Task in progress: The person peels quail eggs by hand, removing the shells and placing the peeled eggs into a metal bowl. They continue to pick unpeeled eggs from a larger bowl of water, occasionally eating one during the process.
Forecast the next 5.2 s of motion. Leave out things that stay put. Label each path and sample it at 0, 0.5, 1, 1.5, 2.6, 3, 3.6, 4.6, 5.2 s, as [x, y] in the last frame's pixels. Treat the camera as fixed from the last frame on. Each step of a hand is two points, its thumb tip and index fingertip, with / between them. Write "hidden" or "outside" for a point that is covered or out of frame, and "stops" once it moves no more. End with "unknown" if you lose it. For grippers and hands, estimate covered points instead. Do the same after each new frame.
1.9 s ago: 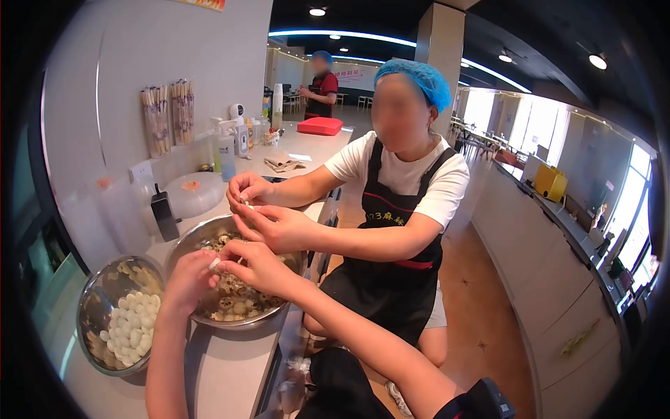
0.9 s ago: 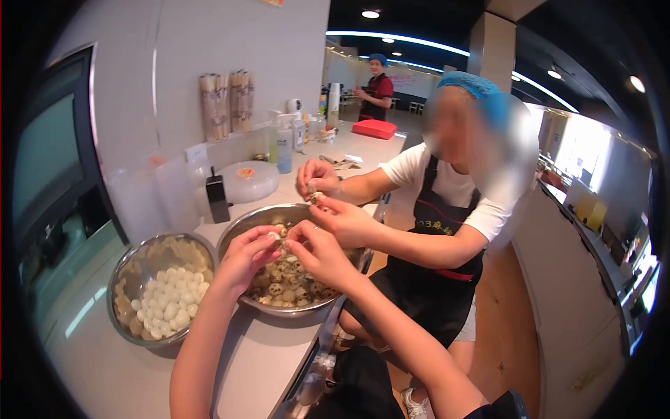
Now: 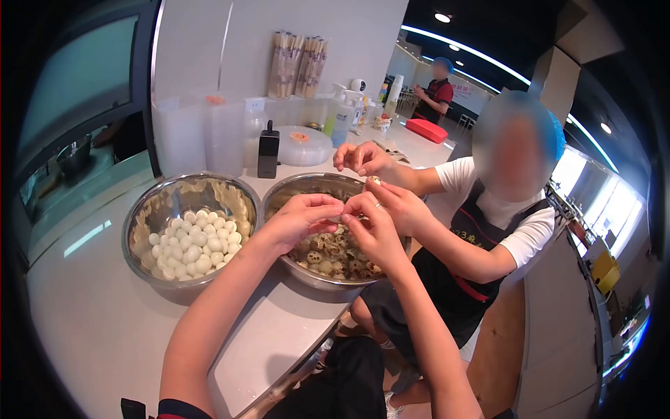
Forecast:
left hand: [341, 205]/[343, 207] [337, 207]/[342, 205] [328, 197]/[341, 196] [343, 219]/[336, 217] [300, 242]/[293, 238] [301, 241]/[292, 236] [308, 240]/[301, 237] [305, 239]/[296, 236] [302, 231]/[294, 228]
right hand: [345, 219]/[347, 213] [348, 214]/[351, 211] [353, 211]/[353, 209] [342, 240]/[344, 239] [340, 238]/[341, 235] [333, 243]/[333, 239] stops

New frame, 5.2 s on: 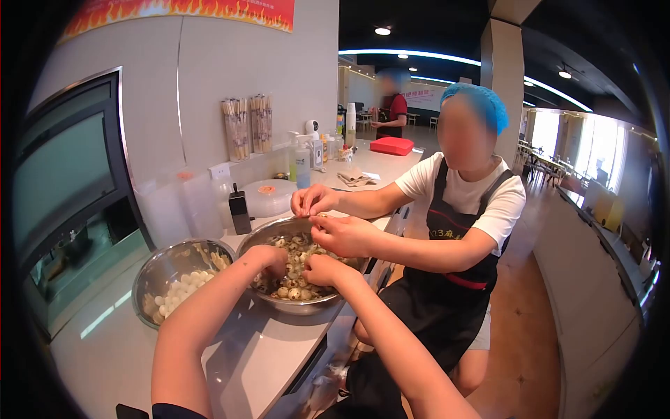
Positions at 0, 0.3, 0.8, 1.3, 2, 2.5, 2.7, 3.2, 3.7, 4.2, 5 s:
white peeled quail egg: hidden hidden hidden hidden hidden hidden hidden hidden hidden [265, 256] [292, 241]
left hand: [277, 271]/[270, 270] [279, 278]/[269, 277] [285, 273]/[273, 274] [283, 279]/[273, 280] [285, 274]/[274, 276] [281, 277]/[275, 276] [282, 279]/[275, 279] [290, 272]/[284, 273] [285, 263]/[281, 264] [274, 267]/[277, 263] [294, 231]/[300, 229]
right hand: [304, 274]/[308, 273] [304, 274]/[307, 273] [305, 273]/[308, 272] [305, 275]/[308, 275] [304, 274]/[308, 274] [302, 274]/[305, 273] [301, 277]/[303, 276] [297, 279]/[300, 277] [298, 280]/[300, 279] [299, 282]/[301, 280] [292, 259]/[293, 246]

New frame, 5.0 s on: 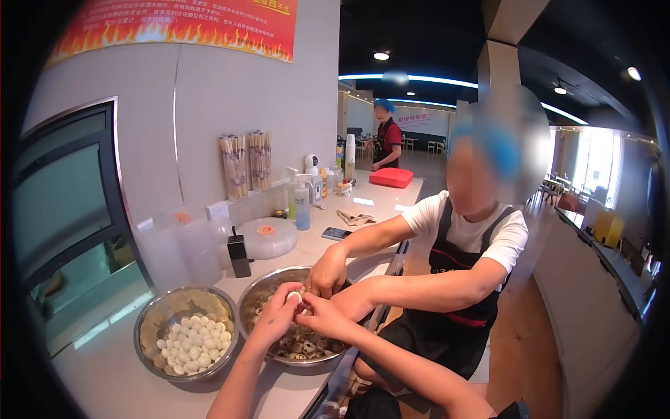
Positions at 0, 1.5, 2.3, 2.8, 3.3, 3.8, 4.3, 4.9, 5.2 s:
white peeled quail egg: [294, 299] [280, 279] hidden hidden hidden hidden hidden hidden hidden
left hand: [296, 291]/[302, 287] [271, 280]/[277, 269] [161, 283]/[165, 256] [228, 257]/[244, 260] [277, 283]/[279, 287] [293, 310]/[294, 304] [303, 324]/[305, 327] [300, 323]/[299, 315] [291, 319]/[296, 314]
right hand: [294, 316]/[295, 302] [300, 335]/[305, 332] [302, 337]/[309, 336] [299, 334]/[296, 326] [284, 331]/[284, 325] [308, 334]/[311, 323] [303, 331]/[302, 321] [311, 330]/[311, 320] [311, 341]/[308, 335]

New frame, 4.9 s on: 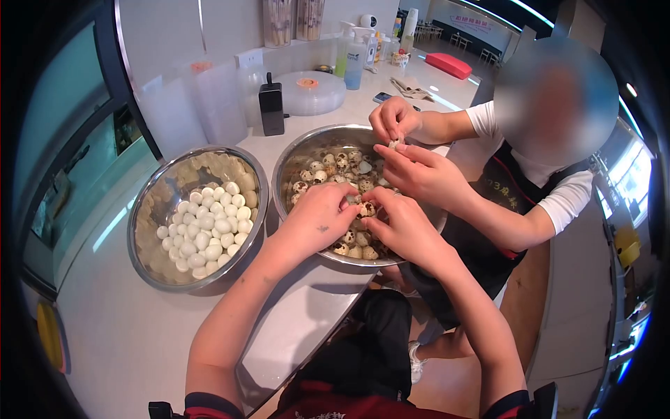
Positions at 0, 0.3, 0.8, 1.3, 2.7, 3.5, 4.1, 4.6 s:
left hand: [355, 207]/[354, 194] [345, 201]/[351, 193] [356, 196]/[351, 193] [362, 207]/[350, 214] [360, 210]/[344, 227] [365, 196]/[357, 223] [365, 199]/[363, 218] [365, 198]/[362, 209]
right hand: [369, 220]/[371, 205] [363, 234]/[360, 225] [354, 234]/[357, 209] [365, 224]/[361, 197] [370, 223]/[369, 201] [374, 216]/[364, 201] [375, 224]/[360, 202] [382, 218]/[376, 200]

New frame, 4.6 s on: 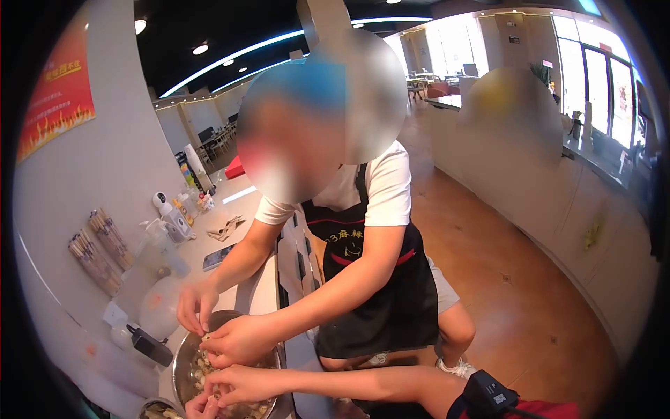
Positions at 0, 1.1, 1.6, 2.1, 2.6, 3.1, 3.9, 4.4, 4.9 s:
left hand: [212, 394]/[221, 397] [217, 399]/[218, 392] [227, 402]/[225, 394] stops
right hand: [223, 404]/[214, 394] [220, 392]/[220, 389] [226, 397]/[227, 390] [235, 395]/[224, 389] [225, 394]/[223, 386] [219, 394]/[221, 387] [230, 392]/[224, 386] [233, 395]/[226, 389] [235, 393]/[227, 387]

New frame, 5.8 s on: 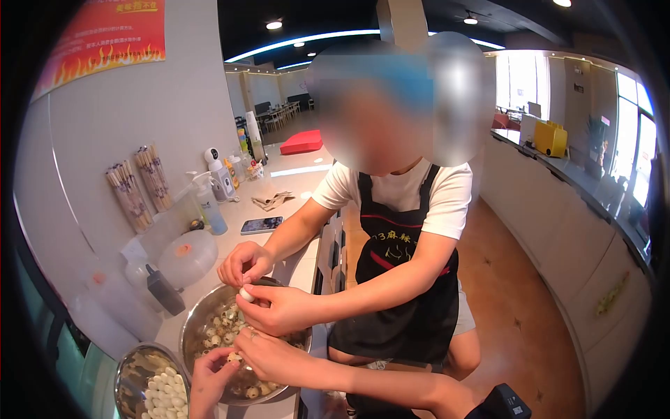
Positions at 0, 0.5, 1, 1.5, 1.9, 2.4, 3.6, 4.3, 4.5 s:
left hand: [238, 364]/[235, 352] [240, 367]/[239, 357] [235, 366]/[230, 349] [241, 369]/[230, 355] [243, 376]/[232, 358] [223, 362]/[223, 343] [231, 359]/[229, 343] stops
right hand: [248, 356]/[245, 349] [244, 359]/[245, 352] [251, 351]/[250, 346] [242, 360]/[240, 355] [247, 351]/[246, 347] [240, 354]/[229, 340] [244, 358]/[240, 347] [244, 361]/[248, 352] [243, 361]/[247, 354]

